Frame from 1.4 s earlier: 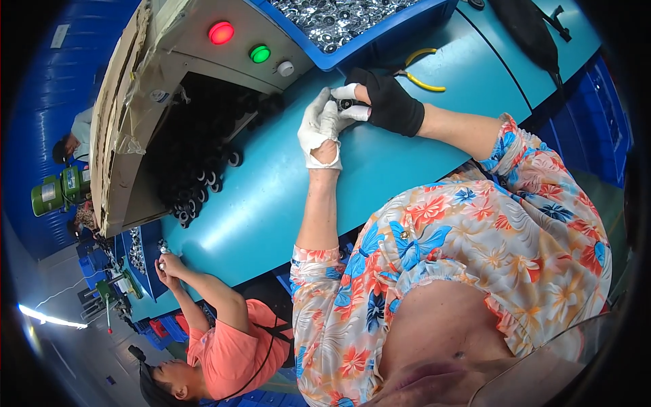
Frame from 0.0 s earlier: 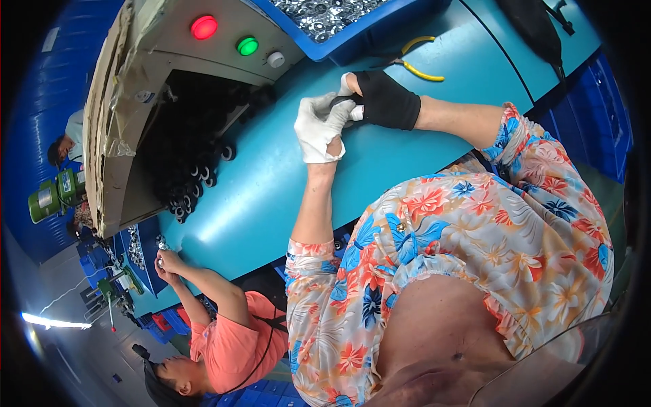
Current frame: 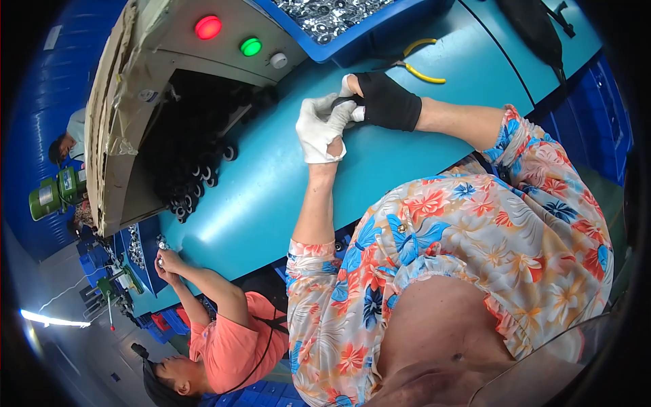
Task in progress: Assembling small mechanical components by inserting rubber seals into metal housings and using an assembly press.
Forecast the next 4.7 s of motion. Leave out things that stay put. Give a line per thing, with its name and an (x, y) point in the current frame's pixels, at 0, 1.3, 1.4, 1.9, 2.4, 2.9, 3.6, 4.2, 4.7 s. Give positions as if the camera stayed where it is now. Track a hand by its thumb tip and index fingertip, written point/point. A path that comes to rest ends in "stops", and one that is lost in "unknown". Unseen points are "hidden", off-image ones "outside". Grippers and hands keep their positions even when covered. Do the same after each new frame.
black rubber tire: (345, 102) (334, 94) (334, 93) (331, 98) (327, 99) (326, 96) (328, 93) (334, 99) (325, 96)
left hand: (348, 105)/(333, 100) (321, 98)/(332, 97) (320, 98)/(329, 95) (335, 98)/(324, 96) (333, 101)/(327, 96) (332, 105)/(323, 92) (322, 98)/(320, 89) (322, 99)/(323, 92) (307, 97)/(315, 86)
right hand: (347, 115)/(349, 97) (332, 106)/(327, 91) (333, 107)/(328, 92) (340, 115)/(325, 88) (340, 106)/(326, 89) (335, 94)/(328, 90) (332, 100)/(332, 92) (334, 110)/(338, 98) (328, 94)/(326, 97)

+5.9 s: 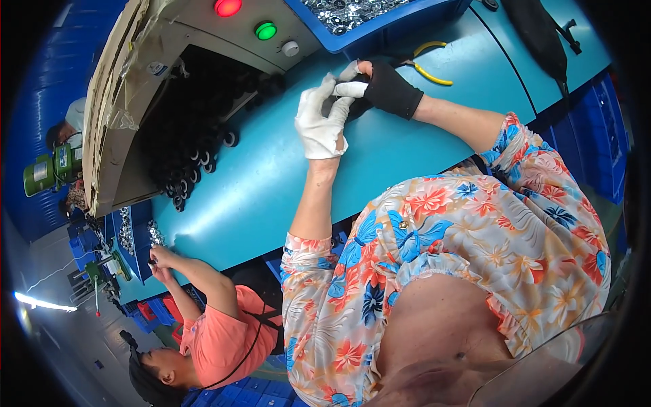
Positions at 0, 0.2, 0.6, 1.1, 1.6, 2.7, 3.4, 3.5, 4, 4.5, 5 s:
black rubber tire: hidden hidden hidden hidden hidden hidden hidden hidden (288, 102) (332, 100) (330, 99)
left hand: (346, 99)/(331, 80) (324, 87)/(322, 76) (323, 86)/(316, 74) (316, 85)/(321, 72) (303, 84)/(316, 71) (237, 60)/(231, 55) (193, 34)/(194, 25) (188, 56)/(187, 46) (270, 104)/(274, 84) (324, 104)/(311, 83) (326, 104)/(315, 86)
right hand: (342, 91)/(341, 87) (343, 83)/(335, 80) (340, 76)/(331, 80) (341, 88)/(330, 83) (339, 92)/(326, 79) outside outside outside outside (356, 101)/(349, 91) (355, 99)/(345, 80)

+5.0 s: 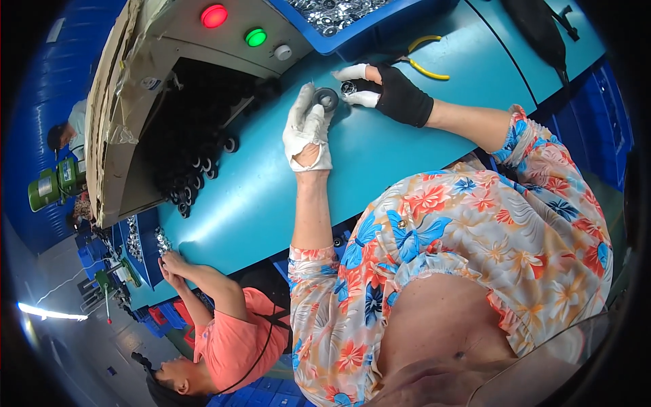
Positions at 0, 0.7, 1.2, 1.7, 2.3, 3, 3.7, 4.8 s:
black rubber tire: (325, 100) (332, 111) (330, 104) (327, 104) (322, 101) (328, 106) (328, 102) (333, 111)
chrome wheel hub: (348, 89) (342, 104) (343, 97) (341, 97) (341, 95) (339, 100) (337, 104) hidden
left hand: (322, 106)/(310, 88) (330, 109)/(322, 93) (316, 106)/(320, 93) (314, 106)/(317, 93) (295, 106)/(311, 92) (312, 104)/(320, 89) (327, 107)/(323, 91) (326, 113)/(322, 107)
right hand: (351, 99)/(339, 79) (351, 113)/(341, 99) (351, 106)/(344, 91) (351, 105)/(346, 91) (350, 103)/(345, 89) (338, 111)/(329, 102) (338, 114)/(329, 90) (332, 130)/(333, 111)

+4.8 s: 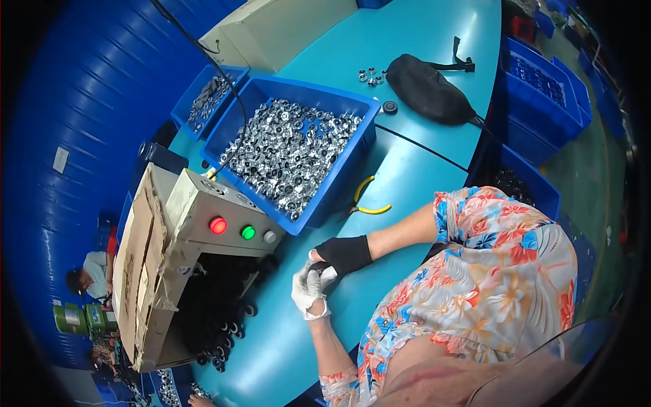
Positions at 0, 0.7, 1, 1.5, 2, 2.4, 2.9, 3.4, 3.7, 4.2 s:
left hand: (315, 271)/(311, 267) (301, 275)/(310, 265) (310, 271)/(304, 261) (316, 273)/(305, 260) (318, 265)/(318, 266) (297, 271)/(311, 264) (303, 267)/(306, 259) (307, 267)/(302, 259) (312, 264)/(306, 260) (292, 268)/(309, 262)
right hand: (323, 282)/(319, 268) (318, 277)/(315, 270) (312, 271)/(312, 262) (315, 270)/(311, 263) (328, 274)/(305, 258) (323, 274)/(302, 263) (323, 268)/(302, 256) (324, 266)/(309, 257) (324, 269)/(314, 262) (320, 260)/(311, 256)

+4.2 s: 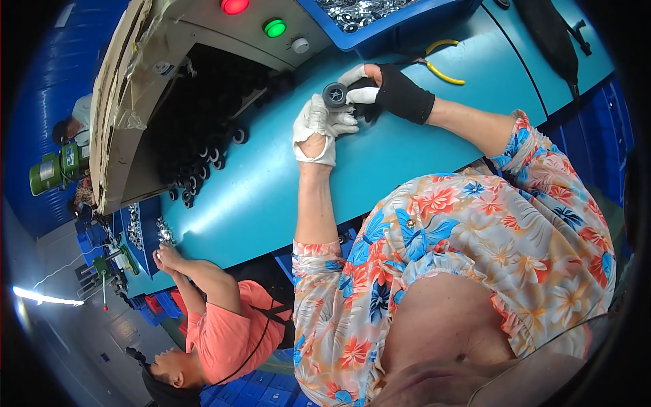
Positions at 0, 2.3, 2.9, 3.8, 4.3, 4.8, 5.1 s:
black rubber tire: hidden hidden (311, 111) (341, 92) (343, 91) (346, 88) (354, 89)
chrome wheel hub: hidden hidden outside (359, 84) (351, 87) (353, 90) (354, 91)
left hand: (313, 95)/(335, 96) (187, 71)/(193, 68) (299, 106)/(298, 93) (328, 91)/(327, 78) (335, 91)/(331, 78) (351, 95)/(337, 77) (354, 95)/(344, 78)
right hand: (351, 99)/(341, 90) outside outside (365, 83)/(357, 79) (362, 88)/(350, 81) (357, 95)/(345, 77) (358, 108)/(347, 83)

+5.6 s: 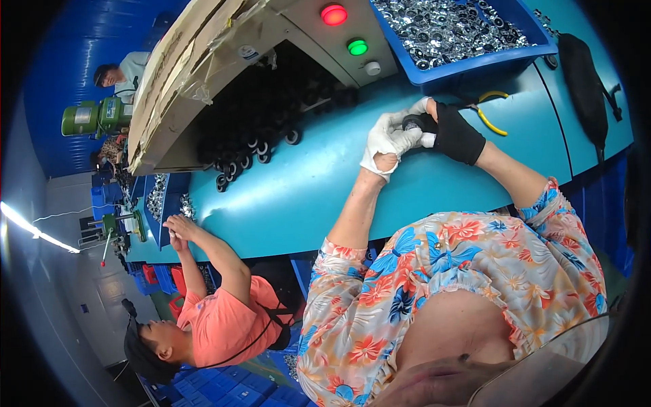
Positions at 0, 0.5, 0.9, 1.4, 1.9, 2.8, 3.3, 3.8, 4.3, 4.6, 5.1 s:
black rubber tire: (413, 124) (409, 128) (417, 123) (417, 130) (415, 125) (399, 108) (406, 111) (400, 111) (396, 115) stops
chrome wheel hub: (411, 126) hidden hidden hidden hidden (399, 108) (400, 110) (400, 111) (398, 118) stops
left hand: (417, 132)/(406, 115) (418, 130)/(408, 119) (413, 127)/(405, 121) (416, 129)/(404, 131) (409, 122)/(405, 128) (387, 114)/(381, 100) (398, 124)/(394, 107) (391, 115)/(386, 103) (393, 113)/(392, 113) (385, 112)/(395, 118) (380, 110)/(393, 116)
right hand: (414, 143)/(416, 117) (410, 142)/(418, 122) (409, 145)/(417, 123) (408, 146)/(417, 127) (404, 137)/(409, 125) (406, 118)/(395, 105) (402, 119)/(400, 113) (405, 122)/(396, 95) (404, 123)/(393, 106) (402, 124)/(394, 113) (403, 131)/(391, 107)

